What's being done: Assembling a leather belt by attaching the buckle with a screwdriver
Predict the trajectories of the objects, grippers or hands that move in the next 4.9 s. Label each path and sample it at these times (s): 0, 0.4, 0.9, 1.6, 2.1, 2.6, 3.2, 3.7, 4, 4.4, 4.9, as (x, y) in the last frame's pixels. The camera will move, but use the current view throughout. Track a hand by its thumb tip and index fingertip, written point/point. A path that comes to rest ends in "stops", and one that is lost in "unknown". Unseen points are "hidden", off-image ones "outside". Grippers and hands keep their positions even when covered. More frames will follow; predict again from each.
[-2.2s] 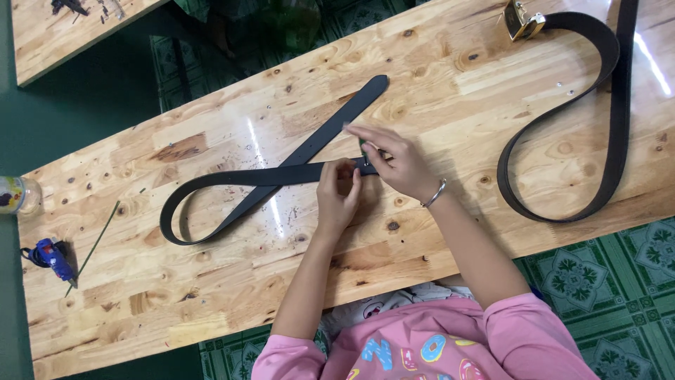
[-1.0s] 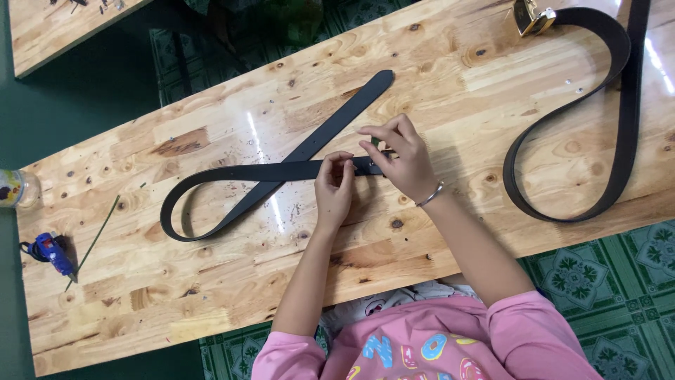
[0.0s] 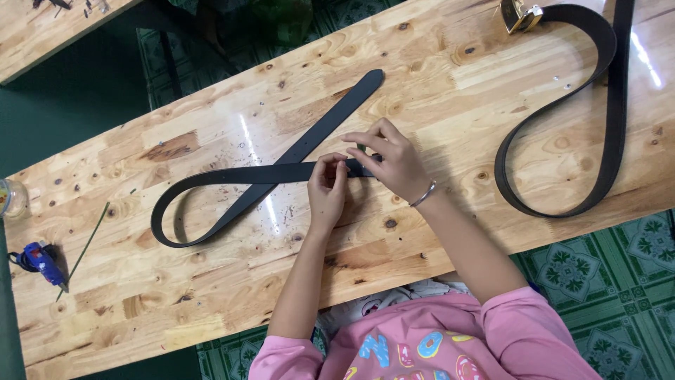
left hand: (340, 160)/(345, 156) (340, 161)/(345, 157) (340, 160)/(345, 157) (341, 161)/(345, 157) (343, 163)/(348, 157) (369, 175)/(361, 163) (369, 175)/(363, 160) (370, 175)/(363, 160) (369, 174)/(363, 160) (369, 175)/(362, 160) (369, 174)/(362, 155)
right hand: (351, 149)/(345, 135) (351, 146)/(343, 131) (353, 148)/(347, 134) (350, 150)/(338, 133) (351, 151)/(342, 136) (352, 151)/(343, 138) (359, 146)/(344, 133) (363, 144)/(347, 129) (357, 146)/(349, 131) (355, 148)/(348, 131) (366, 139)/(352, 124)

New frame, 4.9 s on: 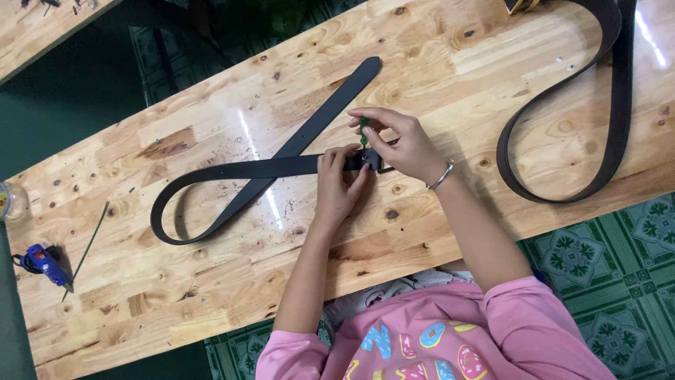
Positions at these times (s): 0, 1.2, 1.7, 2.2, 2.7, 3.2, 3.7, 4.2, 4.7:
left hand: (368, 165)/(359, 146) (376, 174)/(354, 136) (378, 172)/(354, 136) (384, 175)/(356, 136) (384, 175)/(356, 136) (378, 173)/(360, 139) stops
right hand: (363, 129)/(348, 114) (360, 136)/(348, 121) (360, 136)/(353, 119) (360, 134)/(352, 118) (361, 134)/(357, 117) (358, 140)/(357, 127) stops

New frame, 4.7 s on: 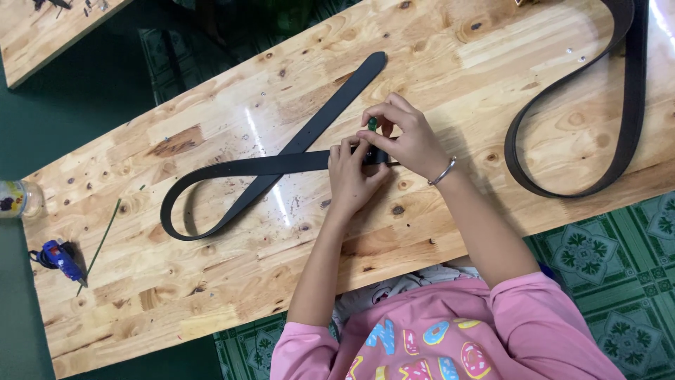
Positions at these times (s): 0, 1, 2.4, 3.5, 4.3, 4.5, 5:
small green screwdriver: (372, 127) (360, 137) (365, 130) stops
left hand: (384, 170)/(374, 147) (366, 150)/(360, 155) (325, 139)/(344, 162) stops
right hand: (361, 132)/(361, 121) (351, 143)/(348, 128) (362, 132)/(358, 116) (364, 131)/(370, 112) (359, 128)/(354, 118) (360, 131)/(347, 119) (365, 130)/(354, 115)

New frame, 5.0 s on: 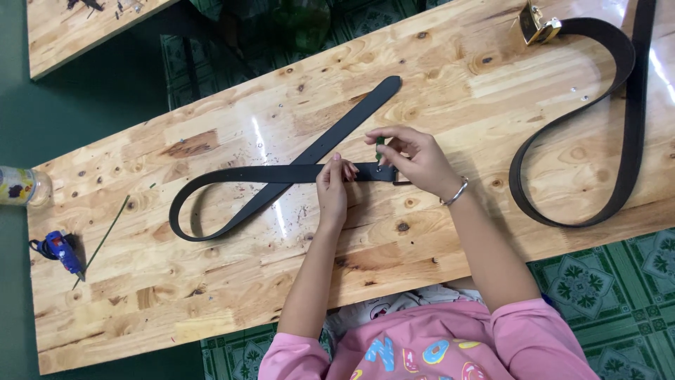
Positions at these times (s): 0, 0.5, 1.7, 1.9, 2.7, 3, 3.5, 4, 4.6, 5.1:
small green screwdriver: (380, 149) (381, 150) (384, 147) (384, 147) (385, 148) (381, 146) (382, 139) (396, 145) (386, 153) (387, 143)
black leather belt with dark buckle: (281, 173) (281, 173) (285, 172) (285, 172) (286, 172) (286, 172) (296, 174) (312, 173) (309, 172) (299, 171)
left hand: (336, 153)/(352, 175) (336, 153)/(353, 176) (338, 152)/(353, 176) (338, 153)/(353, 176) (348, 154)/(354, 178) (346, 154)/(354, 176) (350, 157)/(357, 175) (381, 169)/(375, 163) (386, 175)/(383, 163) (387, 177)/(381, 153)

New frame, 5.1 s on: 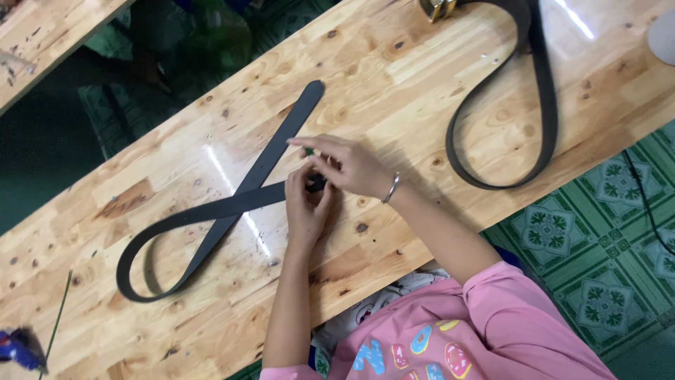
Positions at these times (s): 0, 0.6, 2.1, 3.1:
left hand: (329, 184)/(315, 163) (332, 187)/(301, 159) (333, 188)/(305, 160) (377, 273)/(377, 263)
right hand: (309, 156)/(288, 140) (313, 152)/(294, 135) (301, 164)/(283, 152) (305, 166)/(293, 154)

